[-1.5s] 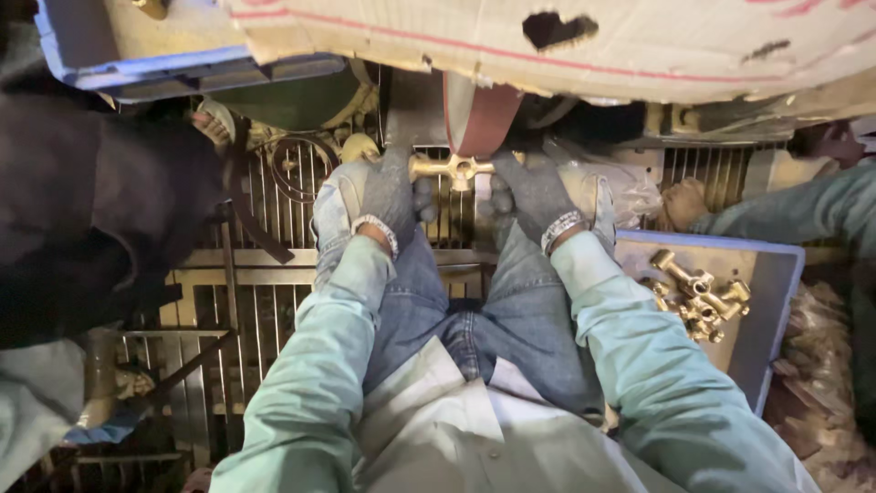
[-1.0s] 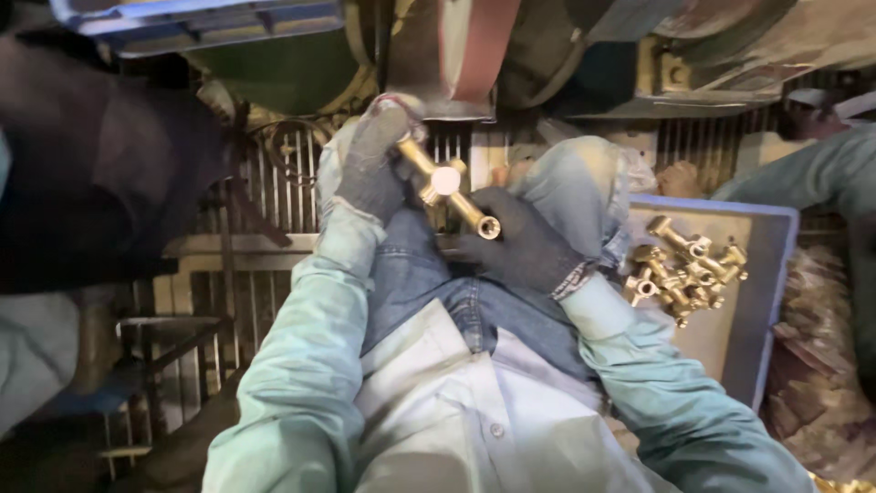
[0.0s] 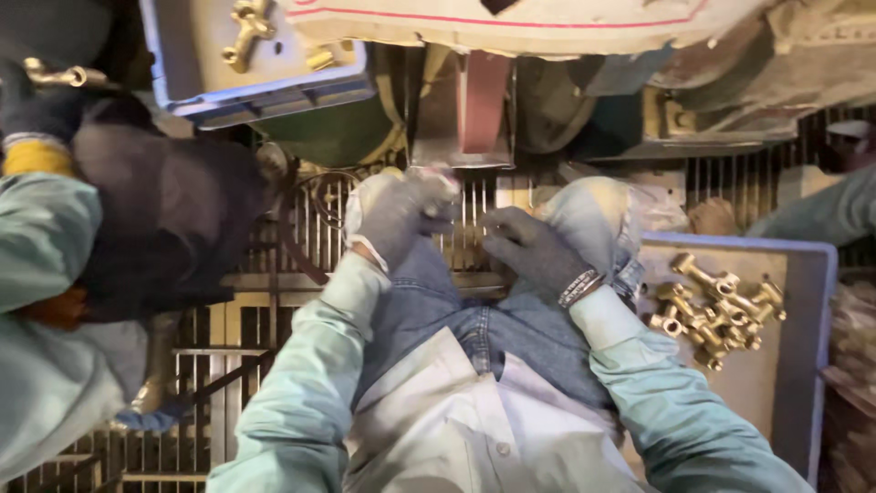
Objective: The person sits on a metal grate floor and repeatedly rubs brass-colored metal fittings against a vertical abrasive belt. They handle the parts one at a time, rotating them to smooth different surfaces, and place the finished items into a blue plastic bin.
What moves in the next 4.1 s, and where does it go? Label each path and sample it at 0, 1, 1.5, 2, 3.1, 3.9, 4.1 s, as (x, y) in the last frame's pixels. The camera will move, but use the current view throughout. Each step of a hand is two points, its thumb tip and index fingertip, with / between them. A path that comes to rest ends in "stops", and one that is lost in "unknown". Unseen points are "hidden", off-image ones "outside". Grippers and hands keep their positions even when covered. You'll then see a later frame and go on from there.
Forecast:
brass cross-shaped fitting: hidden (670, 309) (692, 323) (512, 263) (502, 162) stops
left hand: (438, 191)/(442, 191) (464, 183)/(472, 191) (459, 189)/(465, 201) (465, 189)/(487, 197) (449, 146)/(461, 163) (440, 149)/(464, 166) (455, 160)/(478, 167)
right hand: (487, 240)/(484, 222) (638, 329)/(649, 341) (713, 342)/(685, 342) (563, 304)/(528, 320) (554, 156)/(539, 160) (549, 160)/(538, 164) (553, 159)/(548, 157)

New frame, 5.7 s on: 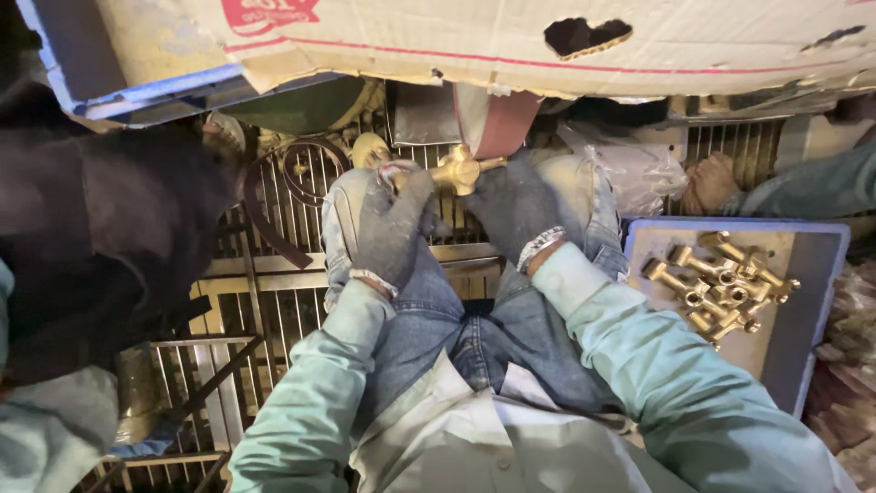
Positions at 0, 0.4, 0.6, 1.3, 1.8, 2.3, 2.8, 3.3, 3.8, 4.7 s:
brass cross-shaped fitting: (460, 170) (440, 170) (448, 199) (487, 169) (486, 161) (489, 156) (496, 158) (505, 160) (480, 187) (452, 160)
left hand: (425, 177)/(427, 181) (452, 177)/(430, 173) (431, 208)/(417, 201) (451, 163)/(451, 152) (427, 135)/(447, 142) (423, 141)/(438, 150) (416, 135)/(435, 148) (446, 158)/(435, 137) (427, 194)/(424, 169) (409, 159)/(401, 150)
right hand: (477, 201)/(473, 189) (441, 192)/(454, 184) (455, 223)/(455, 206) (538, 177)/(536, 176) (544, 157)/(538, 160) (545, 135)/(534, 149) (532, 137)/(529, 137) (569, 146)/(553, 150) (550, 157)/(522, 156) (473, 180)/(478, 175)

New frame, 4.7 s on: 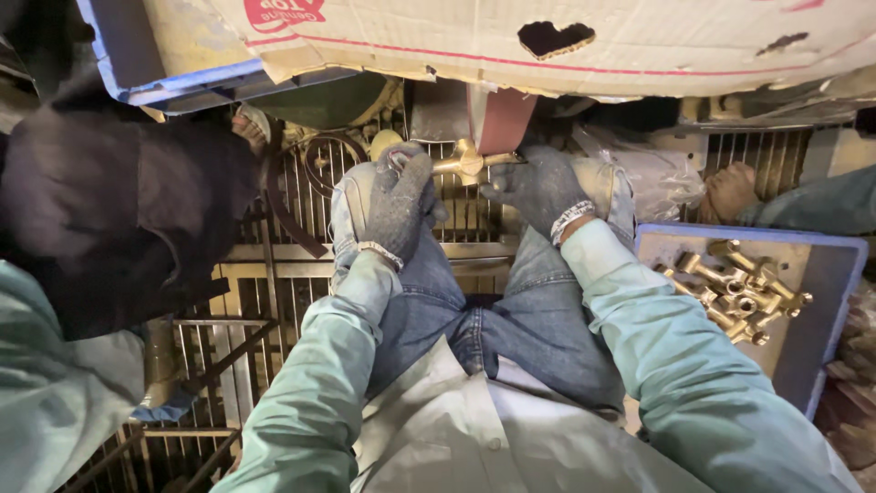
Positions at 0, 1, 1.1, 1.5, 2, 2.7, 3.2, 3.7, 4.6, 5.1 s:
brass cross-shaped fitting: (468, 163) (455, 163) (457, 159) (470, 191) (543, 257) (510, 163) (508, 161) (510, 155) (552, 186) (483, 183)
left hand: (427, 160)/(420, 151) (409, 138)/(418, 160) (411, 138)/(414, 158) (409, 159)/(425, 166) (445, 242)/(469, 231) (474, 143)/(477, 150) (450, 137)/(469, 141) (444, 132)/(461, 149) (489, 221)/(466, 166) (427, 195)/(429, 178)
right hand: (488, 183)/(493, 179) (499, 148)/(491, 151) (510, 160)/(500, 164) (532, 203)/(530, 182) (523, 303)/(524, 278) (563, 160)/(557, 157) (561, 151)/(556, 158) (556, 159)/(550, 151) (596, 197)/(599, 173) (546, 155)/(527, 171)

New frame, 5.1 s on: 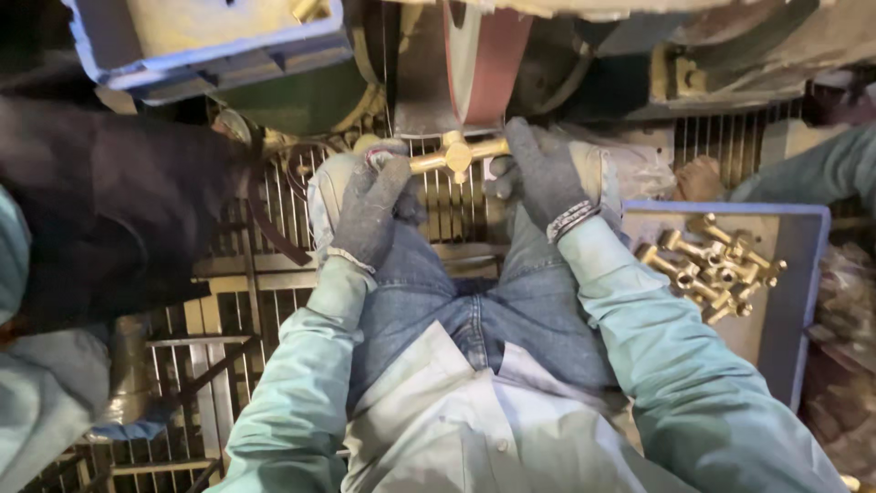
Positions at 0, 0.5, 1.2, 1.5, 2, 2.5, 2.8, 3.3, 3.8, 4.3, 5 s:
brass cross-shaped fitting: (457, 156) (444, 148) (434, 134) (433, 139) (450, 172) (493, 155) (479, 132) (475, 149) (483, 145) (513, 231) (466, 138)
left hand: (403, 166)/(404, 153) (411, 150)/(400, 136) (382, 111)/(387, 129) (379, 112)/(387, 140) (395, 159)/(405, 151) (480, 184)/(479, 162) (465, 148)/(464, 147) (466, 145)/(468, 145) (473, 148)/(474, 149) (433, 191)/(452, 188) (409, 110)/(423, 136)
right hand: (516, 127)/(499, 146) (455, 180)/(479, 175) (492, 156)/(472, 144) (489, 160)/(482, 152) (500, 198)/(513, 144) (489, 186)/(499, 141) (477, 153)/(476, 124) (491, 156)/(489, 146) (498, 167)/(494, 142) (541, 218)/(507, 209) (506, 131)/(506, 145)

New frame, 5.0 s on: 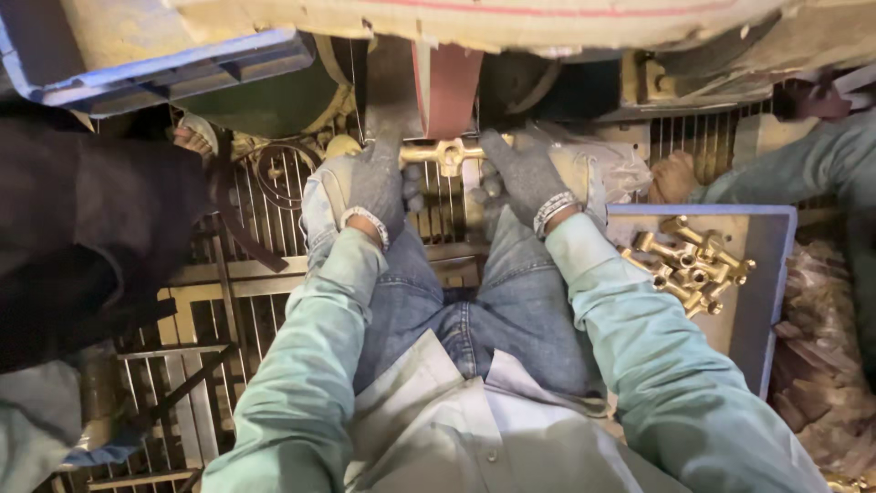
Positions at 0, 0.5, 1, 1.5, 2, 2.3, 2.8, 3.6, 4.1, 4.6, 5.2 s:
brass cross-shaped fitting: hidden hidden hidden hidden hidden hidden hidden hidden hidden (708, 305) (742, 271)
left hand: (392, 128)/(407, 152) (383, 133)/(390, 149) (388, 132)/(404, 152) (395, 136)/(411, 157) (389, 130)/(402, 150) (384, 135)/(396, 154) (385, 138)/(394, 154) (189, 82)/(198, 64) (440, 199)/(453, 210) (432, 188)/(444, 194) (465, 201)/(471, 216)
right hand: (490, 147)/(491, 160) (471, 139)/(475, 159) (486, 150)/(484, 157) (491, 149)/(489, 163) (488, 163)/(484, 167) (479, 154)/(481, 168) (474, 150)/(475, 159) (498, 263)/(501, 234) (715, 283)/(751, 283) (673, 310)/(698, 318) (726, 308)/(712, 301)

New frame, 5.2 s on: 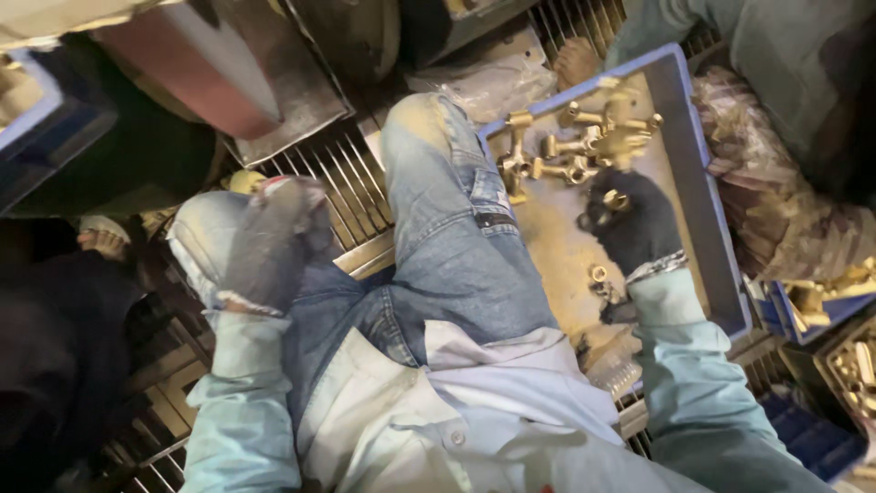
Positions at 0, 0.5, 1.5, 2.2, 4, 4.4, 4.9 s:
brass cross-shaped fitting: (619, 144) (328, 178) (309, 135) (326, 128) (261, 188) (319, 135) (320, 133)
left hand: (295, 184)/(319, 196) (250, 196)/(273, 201) (251, 132)/(271, 143) (302, 133)/(327, 136) (186, 220)/(199, 202) (263, 136)/(281, 136) (253, 139)/(281, 142)
right hand: (617, 186)/(605, 184) (393, 149)/(367, 149) (346, 112)/(341, 114) (321, 106)/(332, 93) (330, 164)/(316, 171) (365, 115)/(364, 120) (359, 104)/(359, 110)

